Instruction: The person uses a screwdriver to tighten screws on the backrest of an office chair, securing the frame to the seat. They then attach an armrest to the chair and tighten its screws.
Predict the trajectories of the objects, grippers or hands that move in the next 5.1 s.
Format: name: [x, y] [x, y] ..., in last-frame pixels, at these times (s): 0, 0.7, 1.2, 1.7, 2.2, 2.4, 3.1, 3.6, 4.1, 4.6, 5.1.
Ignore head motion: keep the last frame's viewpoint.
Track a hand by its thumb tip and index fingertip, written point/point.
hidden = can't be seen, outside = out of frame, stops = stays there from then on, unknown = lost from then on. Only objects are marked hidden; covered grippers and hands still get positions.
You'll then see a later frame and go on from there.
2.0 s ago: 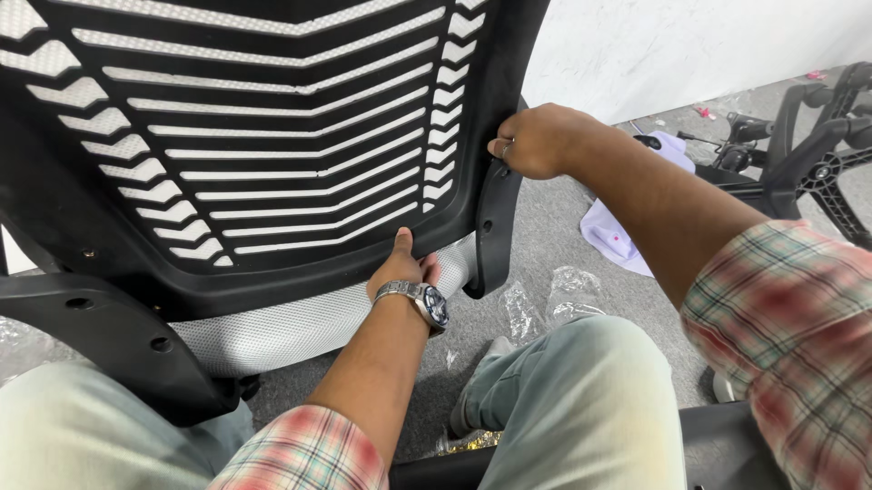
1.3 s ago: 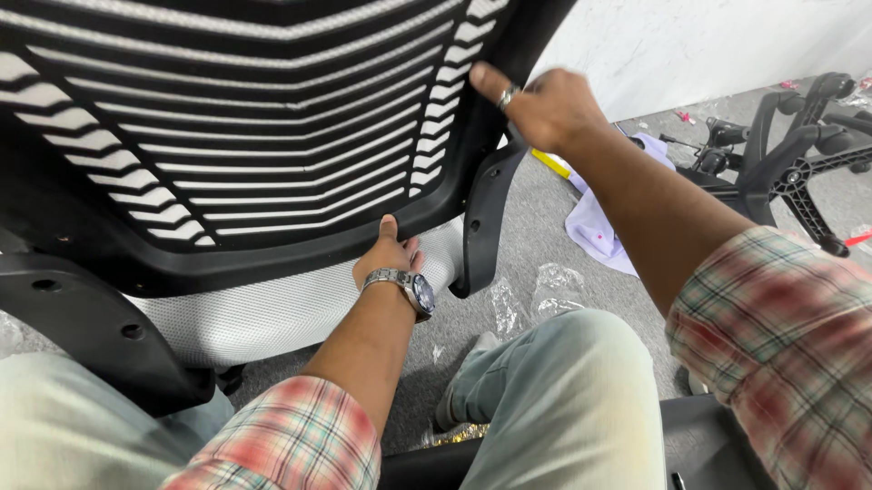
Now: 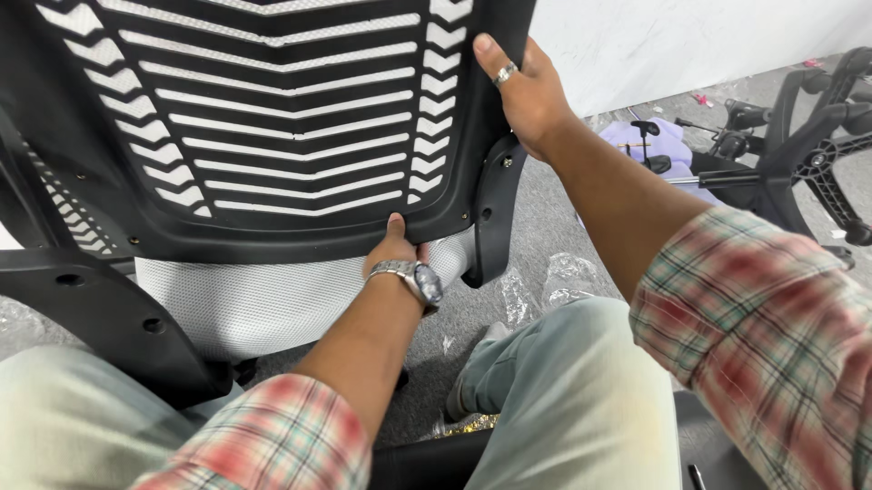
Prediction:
black slatted chair backrest: [279, 95] [283, 92] [282, 92] [282, 107] [291, 113] [291, 119] [281, 121] [278, 159] [236, 186] [223, 206] [257, 189]
left hand: [388, 214]/[406, 235] [407, 199]/[416, 226] [393, 192]/[403, 217] [329, 209]/[350, 218] [341, 203]/[360, 226] [361, 207]/[381, 221] [352, 205]/[360, 218] [342, 213]/[343, 223] [333, 197]/[334, 206] [331, 199]/[337, 202] [345, 199]/[345, 229]
right hand: [485, 41]/[481, 33] [498, 13]/[487, 30] [526, 13]/[529, 36] [534, 54]/[528, 73] [535, 86]/[526, 105] [535, 91]/[526, 109] [595, 89]/[576, 104] [480, 310]/[477, 322] [446, 376]/[447, 371] [437, 382]/[439, 374] [433, 380]/[438, 376]

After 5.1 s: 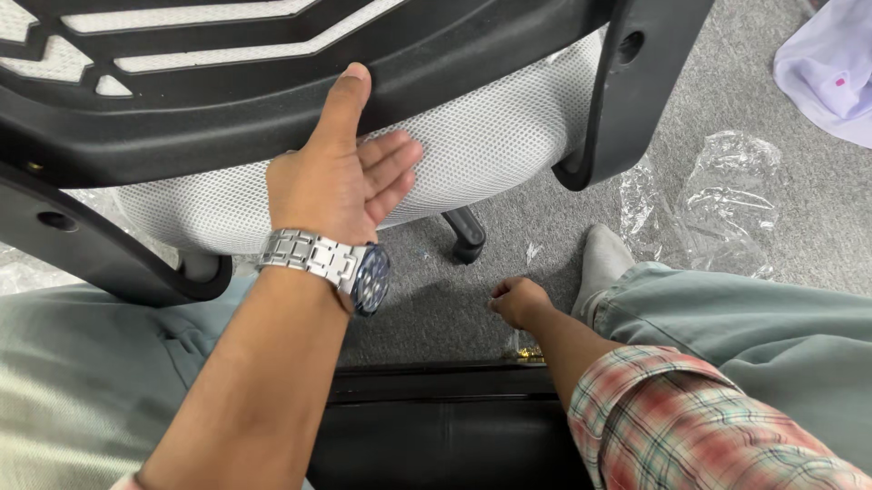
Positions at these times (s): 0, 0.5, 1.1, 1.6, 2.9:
black slatted chair backrest: [245, 54] [253, 88] stops
left hand: [355, 70]/[368, 122] [478, 210]/[473, 251] [461, 286]/[460, 287] [462, 277]/[464, 279] [460, 252]/[465, 257]
right hand: [490, 306]/[496, 302] [491, 300]/[495, 300] [506, 298]/[502, 289] [494, 306]/[493, 294] [463, 294]/[464, 284]

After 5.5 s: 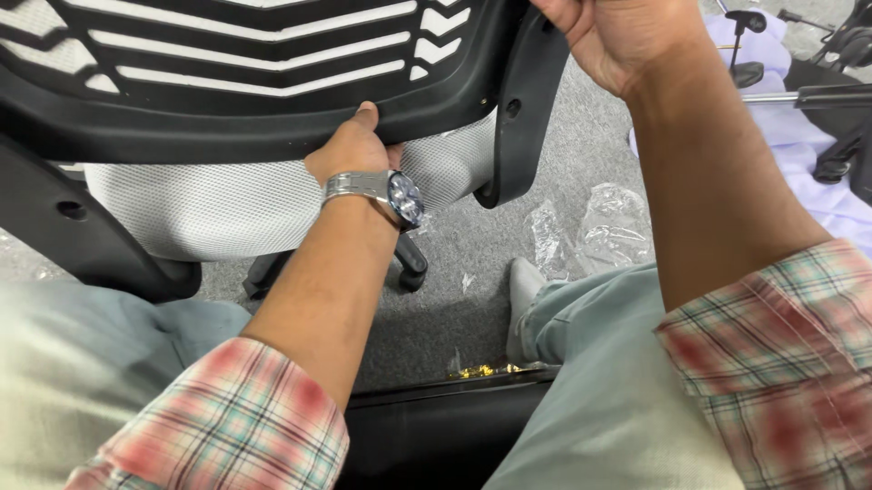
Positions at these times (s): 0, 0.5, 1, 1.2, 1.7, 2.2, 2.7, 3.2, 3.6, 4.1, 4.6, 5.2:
black slatted chair backrest: [259, 48] [273, 59] [276, 61] [278, 61] [273, 65] [276, 65] [276, 66] [269, 66] [271, 64] [271, 66] [269, 67] [260, 68]
left hand: [364, 102]/[345, 120] [386, 106]/[366, 156] [387, 110]/[385, 148] [388, 111]/[369, 156] [383, 102]/[379, 141] [391, 99]/[376, 146] [391, 95]/[385, 137] [386, 95]/[372, 138] [386, 97]/[376, 134] [386, 96]/[377, 132] [388, 100]/[369, 144] [381, 96]/[364, 139]

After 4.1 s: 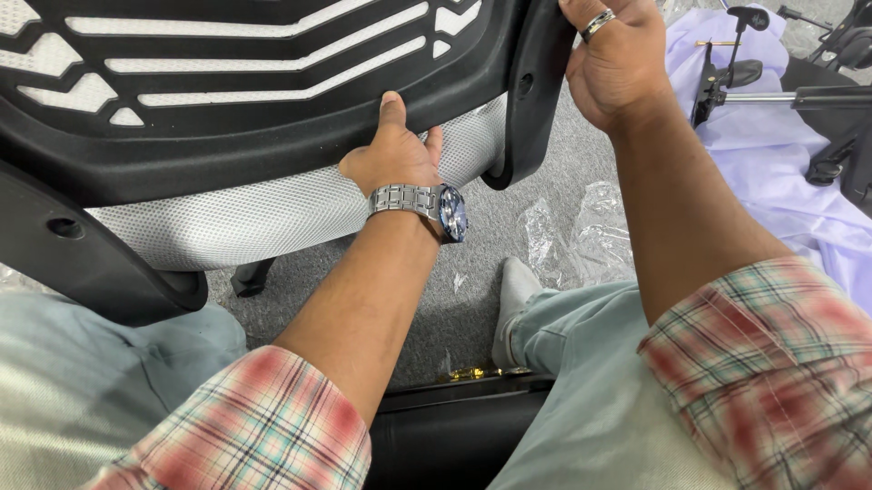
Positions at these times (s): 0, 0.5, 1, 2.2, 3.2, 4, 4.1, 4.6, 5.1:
black slatted chair backrest: [266, 57] [264, 58] [255, 59] [255, 64] [247, 64] [261, 53] [260, 52] [258, 49] [253, 44]
left hand: [389, 91]/[378, 128] [391, 95]/[370, 140] [384, 91]/[364, 136] [382, 94]/[365, 137] [375, 93]/[352, 140] stops
right hand: outside outside outside/[568, 7] [559, 1]/outside [553, 3]/outside [548, 11]/[552, 11] [543, 17]/[546, 12] [531, 22]/[542, 9] [577, 13]/[587, 10]

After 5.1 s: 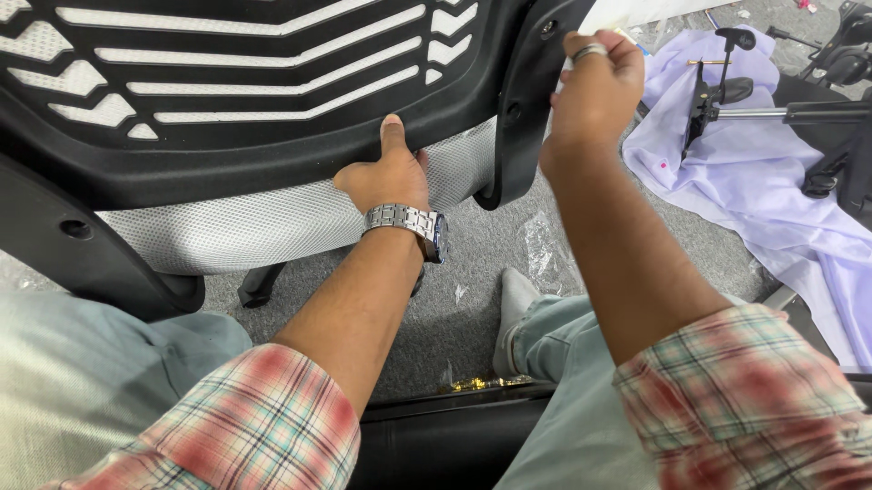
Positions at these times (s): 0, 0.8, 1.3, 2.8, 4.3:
black slatted chair backrest: [270, 65] [264, 60] [263, 60] [272, 82] [271, 35]
right hand: [581, 34]/[591, 31] outside outside [535, 197]/[527, 205] outside

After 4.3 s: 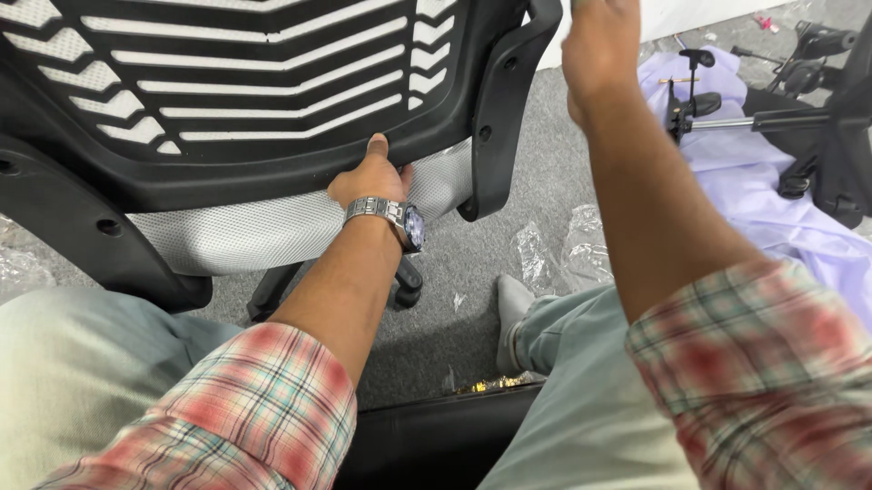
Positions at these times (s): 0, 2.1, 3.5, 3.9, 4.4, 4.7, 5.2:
black slatted chair backrest: [272, 61] [309, 62] stops
short metal screw: hidden hidden hidden [769, 470] [776, 473] [791, 470] [820, 463]
left hand: [378, 137]/[353, 169] [453, 174]/[455, 180] [834, 479]/[799, 475] [709, 446]/[691, 434] [689, 440]/[706, 454] [713, 459]/[717, 457] [825, 448]/[805, 442]

